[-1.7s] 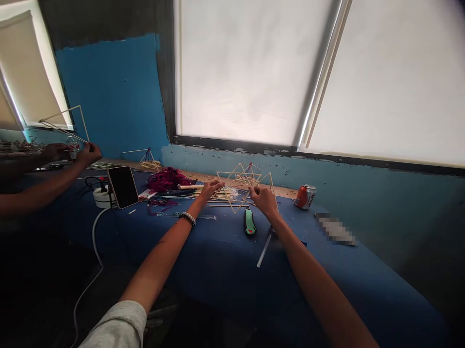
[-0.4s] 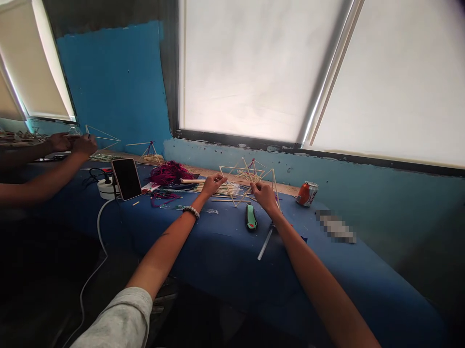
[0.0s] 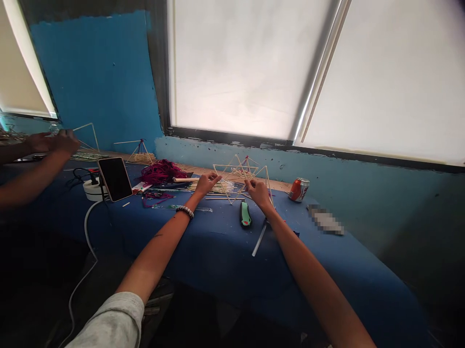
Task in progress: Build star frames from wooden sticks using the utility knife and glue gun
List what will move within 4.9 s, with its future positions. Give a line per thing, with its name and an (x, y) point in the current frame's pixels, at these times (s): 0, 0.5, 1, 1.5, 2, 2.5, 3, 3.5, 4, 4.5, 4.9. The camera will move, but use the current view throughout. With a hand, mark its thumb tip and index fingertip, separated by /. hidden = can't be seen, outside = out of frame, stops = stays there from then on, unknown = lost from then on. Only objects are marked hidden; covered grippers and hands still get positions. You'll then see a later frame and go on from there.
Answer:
left hand: (223, 176)/(219, 181) (224, 176)/(219, 181) (223, 175)/(219, 180) (222, 175)/(219, 180) (223, 175)/(219, 181) (223, 175)/(220, 180) (222, 175)/(221, 181) (215, 171)/(211, 162) (209, 170)/(206, 163) (226, 178)/(227, 185) (225, 179)/(224, 183)

